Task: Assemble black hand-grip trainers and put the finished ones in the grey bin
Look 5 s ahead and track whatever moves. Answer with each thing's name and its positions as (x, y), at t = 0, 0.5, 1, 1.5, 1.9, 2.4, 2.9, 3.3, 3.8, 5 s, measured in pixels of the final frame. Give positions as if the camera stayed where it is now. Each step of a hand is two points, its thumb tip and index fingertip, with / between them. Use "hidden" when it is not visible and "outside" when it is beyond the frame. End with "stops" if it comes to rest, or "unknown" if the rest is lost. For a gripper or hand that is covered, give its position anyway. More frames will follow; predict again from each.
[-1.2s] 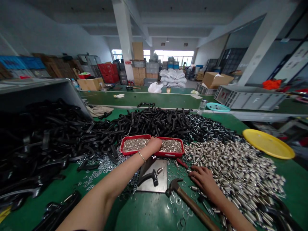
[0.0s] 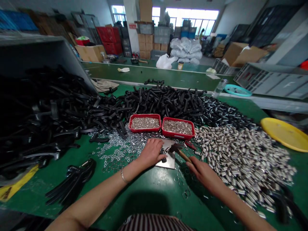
wooden-handled claw hammer: (187, 159) (187, 154) (189, 161) (191, 168) stops
black T-shaped grip handle with spring: (161, 155) (161, 155) (158, 152) (190, 142) (179, 179) (180, 177) (192, 168) (210, 172) (176, 167) (169, 183)
black hooked grip handle: hidden hidden hidden (121, 126) (110, 127) (122, 152) (123, 148) (132, 145) (163, 161) (171, 164)
left hand: (167, 156)/(165, 146) (166, 164)/(162, 142) (119, 119)/(116, 118) (125, 119)/(122, 118) (114, 124)/(117, 122) (144, 156)/(149, 156) (120, 159)/(128, 158) (140, 141)/(137, 137) (170, 144)/(169, 147) (172, 166)/(170, 161)
right hand: (188, 163)/(188, 166) (185, 152)/(184, 150) (170, 151)/(169, 151) (210, 140)/(210, 137) (189, 168)/(185, 169) (185, 162)/(180, 161) (200, 154)/(195, 155) (214, 154)/(207, 158) (178, 149)/(178, 152) (173, 161)/(169, 161)

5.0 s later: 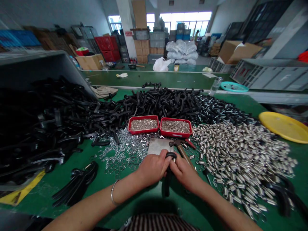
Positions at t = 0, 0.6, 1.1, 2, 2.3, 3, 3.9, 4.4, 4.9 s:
black T-shaped grip handle with spring: (167, 180) (157, 155) (153, 159) (153, 159) (153, 159) (159, 155) (154, 158) stops
black hooked grip handle: (168, 162) (160, 147) (153, 149) (153, 149) (153, 149) (160, 146) (157, 149) (158, 148) (160, 147)
left hand: (169, 163)/(167, 159) (162, 142)/(161, 143) (180, 204)/(180, 200) (175, 226)/(182, 224) (178, 223)/(184, 222) (159, 158)/(159, 147) (166, 123)/(167, 123) (158, 137)/(158, 139) (159, 146)/(157, 148)
right hand: (169, 158)/(166, 158) (196, 150)/(193, 150) (198, 169)/(198, 169) (192, 174)/(192, 174) (176, 181)/(178, 180) (169, 144)/(168, 145) (184, 158)/(184, 156) (185, 156)/(184, 149) (183, 157)/(179, 152)

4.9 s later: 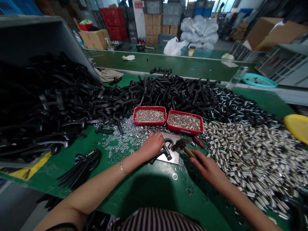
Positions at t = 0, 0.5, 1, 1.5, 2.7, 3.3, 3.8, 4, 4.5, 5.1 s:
wooden-handled claw hammer: (193, 157) (180, 154) (179, 154) (179, 154) (202, 173) stops
red-handled screwdriver: (200, 143) (200, 143) (200, 143) (200, 143) (202, 140) (174, 135) (169, 139) (164, 130) (177, 136) (165, 133)
black hooked grip handle: (166, 142) (166, 143) (166, 143) (166, 143) (171, 153) (169, 153) stops
left hand: (166, 143)/(163, 144) (164, 153)/(161, 133) (165, 153)/(161, 132) (165, 152)/(161, 132) (164, 148)/(164, 142) (161, 149)/(162, 140) (162, 152)/(162, 140) stops
right hand: (192, 158)/(187, 151) (181, 157)/(175, 147) (183, 157)/(177, 146) (182, 159)/(177, 147) (203, 144)/(205, 144) (170, 133)/(171, 134) (162, 139)/(165, 139) (158, 132)/(161, 134) (173, 135)/(173, 136) (161, 137)/(163, 135)

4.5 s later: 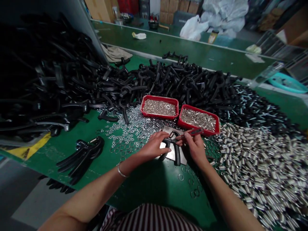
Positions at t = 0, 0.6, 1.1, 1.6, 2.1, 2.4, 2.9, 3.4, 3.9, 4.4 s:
red-handled screwdriver: (190, 135) (176, 131) (188, 133) (178, 134) (187, 133) (186, 133) (181, 135) (196, 150) (201, 153) (201, 153)
left hand: (170, 150)/(171, 137) (170, 150)/(172, 137) (170, 149)/(171, 137) (170, 149)/(172, 137) (170, 150)/(171, 137) (170, 149)/(171, 137) (170, 149)/(172, 138) (171, 137)/(168, 139) (151, 104)/(152, 105) (152, 104)/(151, 104)
right hand: (187, 134)/(186, 134) (173, 134)/(175, 132) (186, 133)/(186, 134) (178, 132)/(175, 135) (184, 132)/(184, 133) (183, 134)/(182, 135) (180, 131)/(176, 135) (196, 148)/(200, 147) (167, 110)/(167, 111) (168, 107)/(166, 108)

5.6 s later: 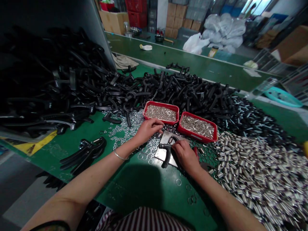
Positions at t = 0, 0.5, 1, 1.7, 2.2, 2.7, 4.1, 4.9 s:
wooden-handled claw hammer: hidden hidden (216, 191) (230, 179) (191, 159) (205, 161) (200, 140) (219, 175)
black T-shaped grip handle with spring: (167, 154) (167, 155) (168, 157) (168, 154) (168, 154) (168, 154) (170, 154) (113, 145)
black hooked grip handle: (175, 153) (177, 153) (179, 154) (179, 155) (179, 155) (179, 155) (182, 153) (126, 152)
left hand: (162, 126)/(163, 125) (172, 146)/(169, 146) (171, 150)/(172, 148) (153, 111)/(153, 112) (158, 109)/(158, 110) (173, 133)/(173, 134) (173, 148)/(169, 143) (121, 145)/(121, 143)
right hand: (175, 149)/(171, 149) (189, 152)/(184, 150) (213, 190)/(213, 180) (224, 182)/(221, 174) (189, 163)/(190, 168) (199, 160)/(197, 168) (191, 142)/(191, 149) (213, 181)/(214, 170)

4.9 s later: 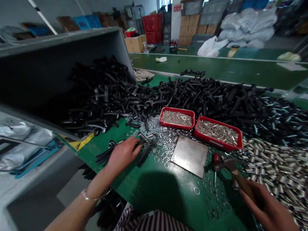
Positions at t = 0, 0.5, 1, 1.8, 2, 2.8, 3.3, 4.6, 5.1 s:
wooden-handled claw hammer: (244, 186) (254, 197) (268, 213) stops
black T-shaped grip handle with spring: (135, 145) (112, 145) stops
black hooked grip handle: (146, 151) (115, 155) stops
silver coil spring: hidden hidden hidden hidden (238, 158) (191, 179) (187, 168) (197, 166) (206, 164)
black T-shaped grip handle: (133, 124) (133, 124) (133, 124) (133, 124) (133, 124) (133, 124) (133, 124) (129, 126) (182, 153)
left hand: (141, 146)/(140, 144) (123, 125)/(118, 130) (140, 127)/(136, 128) (150, 137)/(152, 136) (149, 136)/(150, 137) (155, 143)/(156, 141) (169, 148)/(170, 145) (134, 119)/(129, 123) (184, 158)/(185, 147)

